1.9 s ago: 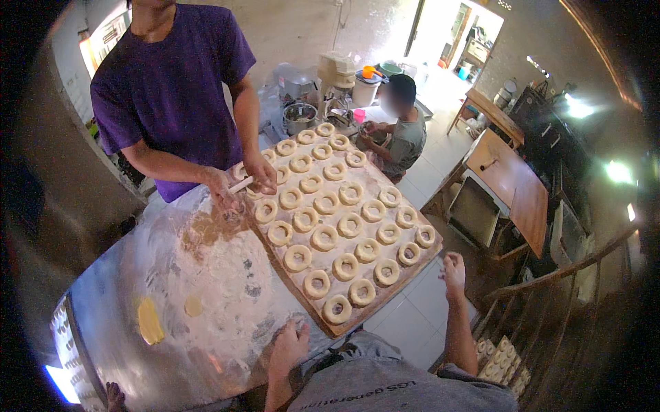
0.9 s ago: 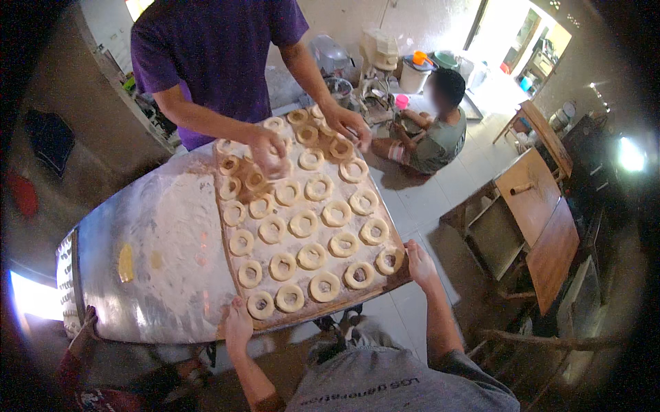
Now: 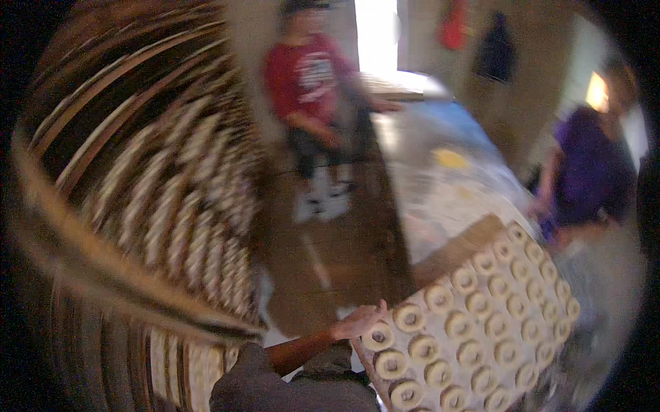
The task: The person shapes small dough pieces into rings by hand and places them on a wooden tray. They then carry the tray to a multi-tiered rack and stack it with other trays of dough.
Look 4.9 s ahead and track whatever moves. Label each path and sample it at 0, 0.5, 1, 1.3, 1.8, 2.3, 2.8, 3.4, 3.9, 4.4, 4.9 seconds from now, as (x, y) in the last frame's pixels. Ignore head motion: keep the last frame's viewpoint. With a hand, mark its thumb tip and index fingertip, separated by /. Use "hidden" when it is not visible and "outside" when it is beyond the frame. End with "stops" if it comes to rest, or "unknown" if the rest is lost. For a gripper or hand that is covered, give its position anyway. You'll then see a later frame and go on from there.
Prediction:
wooden tray of dough rings: (476, 324) (392, 225) (269, 94) (242, 60) (210, 54) (168, 69) (161, 81) (158, 76) (154, 76) (155, 74) hidden
left hand: (386, 316)/(385, 315) (313, 323)/(312, 311) (285, 218)/(280, 202) (288, 133)/(276, 118) (271, 59)/(240, 62) (183, 72)/(166, 84) (173, 79)/(162, 89) (151, 93)/(148, 94) (143, 91)/(138, 103) (154, 92)/(151, 91) (260, 200)/(263, 203)
right hand: (503, 366)/(486, 364) (513, 243)/(504, 243) (412, 38)/(392, 69) outside/(330, 18) (279, 15)/(265, 28) (233, 48)/(221, 58) (227, 47)/(214, 52) (202, 54)/(193, 59) (181, 65)/(184, 80) (196, 117)/(194, 113) (306, 187)/(305, 195)

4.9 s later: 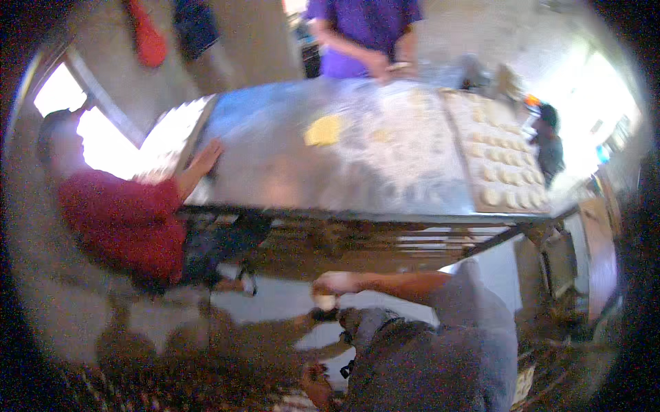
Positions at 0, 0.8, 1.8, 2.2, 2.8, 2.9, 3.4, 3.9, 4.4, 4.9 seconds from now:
small dough piece: hidden (412, 162) (412, 162) (412, 162) (412, 162) (412, 162) (412, 162) (427, 164) (439, 181) (460, 185)
small dough piece: hidden hidden (502, 192) (496, 209) (450, 177) (443, 172) stops
small dough piece: hidden hidden (513, 191) (513, 191) (513, 196) (513, 198) (482, 177) (442, 154) stops
left hand: (317, 359)/(316, 356) (432, 210)/(424, 210) (427, 146)/(421, 136) (504, 194)/(501, 193) (469, 160)/(464, 157) (490, 164)/(485, 160) (407, 158)/(404, 149) (423, 159)/(424, 159) (444, 172)/(436, 169) (467, 171)/(456, 157)
right hand: (316, 297)/(318, 300) (437, 160)/(436, 159) (495, 199)/(499, 200) (494, 216)/(499, 217) (514, 195)/(520, 194) (513, 197)/(519, 194) (424, 149)/(421, 138) (450, 151)/(447, 149) (446, 177)/(447, 171) (480, 168)/(470, 165)

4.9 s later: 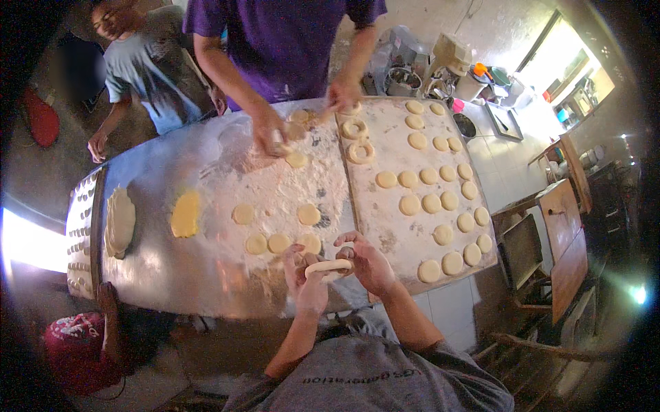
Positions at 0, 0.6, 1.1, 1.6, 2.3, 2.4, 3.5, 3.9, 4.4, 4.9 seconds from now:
small dough piece: (328, 268) (401, 277) (397, 269) (388, 283) stops
small dough piece: (430, 271) (430, 271) (430, 271) (430, 271) (427, 275) (427, 272) (277, 220) (284, 224) (338, 228) (405, 234)
small dough piece: (409, 205) (409, 205) (409, 205) (409, 205) (409, 207) (409, 207) hidden hidden (276, 218) (276, 218)
left hand: (325, 265)/(309, 244) (387, 261)/(381, 245) (392, 259)/(381, 245) (369, 260)/(346, 240) (424, 212)/(412, 206) (421, 212)/(410, 205) (284, 220)/(281, 209) (273, 228)/(260, 198) (330, 212)/(336, 210) (383, 210)/(382, 205)
right hand: (350, 249)/(338, 242) (396, 257)/(378, 247) (407, 270)/(392, 262) (390, 263)/(400, 234) (427, 271)/(431, 263) (428, 268)/(432, 259) (290, 210)/(291, 187) (296, 217)/(297, 198) (350, 216)/(346, 194) (429, 211)/(401, 196)

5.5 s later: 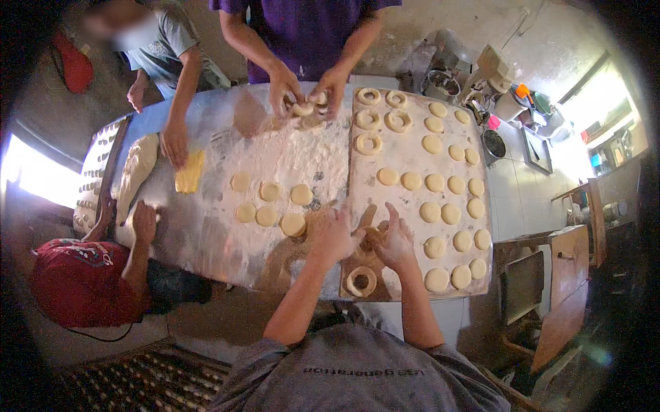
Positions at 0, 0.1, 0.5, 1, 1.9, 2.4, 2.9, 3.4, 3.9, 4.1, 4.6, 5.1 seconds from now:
small dough piece: (301, 195) (301, 195) (300, 192) (282, 199) (343, 218) (371, 205) stops
small dough piece: (388, 176) (388, 176) (388, 176) (388, 176) (388, 176) (388, 176) (388, 176) (387, 176) (297, 175) (286, 183) (276, 196) (307, 206)
left hand: (358, 231)/(347, 198) (359, 242)/(350, 206) (305, 222)/(291, 203) (279, 204)/(276, 188) (321, 193)/(326, 194) (369, 196)/(366, 195) (357, 181)/(340, 162) (358, 206)/(344, 177) (286, 195)/(279, 185) (291, 192)/(291, 187) (276, 196)/(272, 173) (313, 194)/(319, 196)
right hand: (372, 235)/(393, 204) (371, 236)/(391, 205) (304, 191)/(313, 182) (295, 190)/(301, 171) (350, 191)/(343, 181) (395, 192)/(381, 181) (377, 186)/(392, 167) (386, 177)/(395, 167) (303, 176)/(306, 167) (296, 189)/(297, 170) (293, 189)/(299, 167) (326, 196)/(325, 173)

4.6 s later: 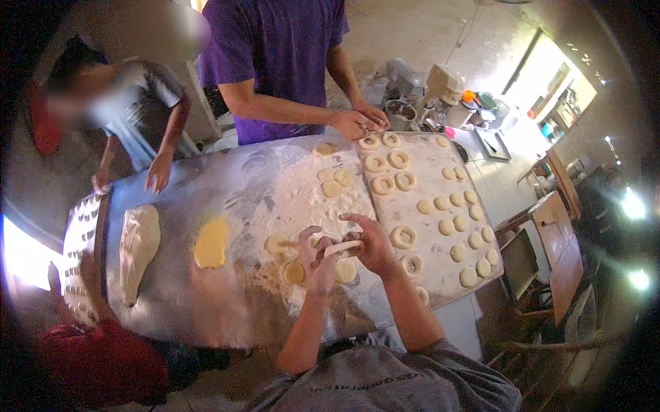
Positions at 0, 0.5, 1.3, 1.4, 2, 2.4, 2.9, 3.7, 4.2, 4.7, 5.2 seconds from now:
small dough piece: (342, 247) (376, 249) (457, 243) (470, 248) (433, 253) stops
small dough piece: hidden hidden hidden hidden hidden hidden (466, 244) (329, 235) (328, 243) (389, 265) (458, 273)
small dough piece: (447, 227) (447, 227) (447, 227) (447, 227) (447, 227) (447, 227) (446, 221) (305, 224) stops
left hand: (335, 248)/(324, 228) (369, 238)/(370, 239) (452, 232)/(443, 228) (453, 232)/(444, 229) (424, 259)/(413, 229) (426, 264)/(418, 230) (446, 221)/(443, 218) (324, 239)/(317, 236) (336, 251)/(329, 239) (368, 250)/(373, 247) (430, 262)/(427, 263)
right hand: (346, 238)/(341, 218) (389, 236)/(375, 217) (462, 236)/(442, 220) (484, 225)/(464, 214) (433, 253)/(439, 227) (439, 252)/(447, 228) (461, 243)/(464, 235) (341, 234)/(340, 217) (331, 232)/(336, 208) (377, 252)/(366, 237) (443, 259)/(426, 246)

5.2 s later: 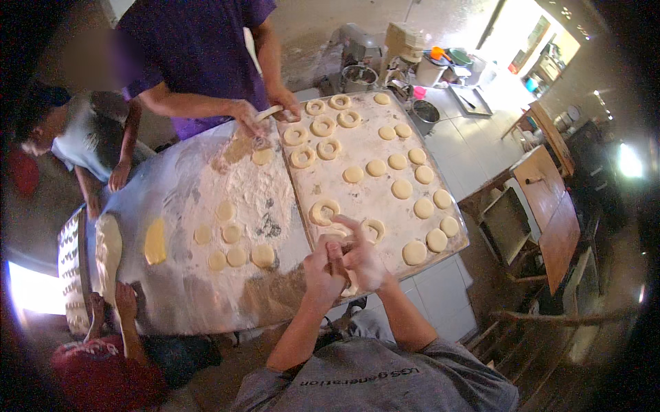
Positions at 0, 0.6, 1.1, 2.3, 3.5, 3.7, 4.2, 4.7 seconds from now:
small dough piece: (340, 263) (391, 257) (378, 261) hidden (377, 262) stops
small dough piece: (354, 174) (354, 174) (354, 174) (273, 191) (302, 215) (331, 210) (355, 199) (365, 200)
left hand: (334, 244)/(338, 244) (389, 240)/(370, 227) (365, 265)/(349, 238) (258, 225)/(248, 213) (273, 200)/(276, 194) (305, 198)/(309, 195) (357, 179)/(357, 181) (362, 174)/(355, 171)
right hand: (352, 239)/(337, 223) (397, 243)/(383, 220) (377, 259)/(385, 229) (264, 192)/(263, 177) (284, 197)/(275, 188) (324, 176)/(311, 170) (375, 171)/(358, 164) (372, 168)/(361, 161)

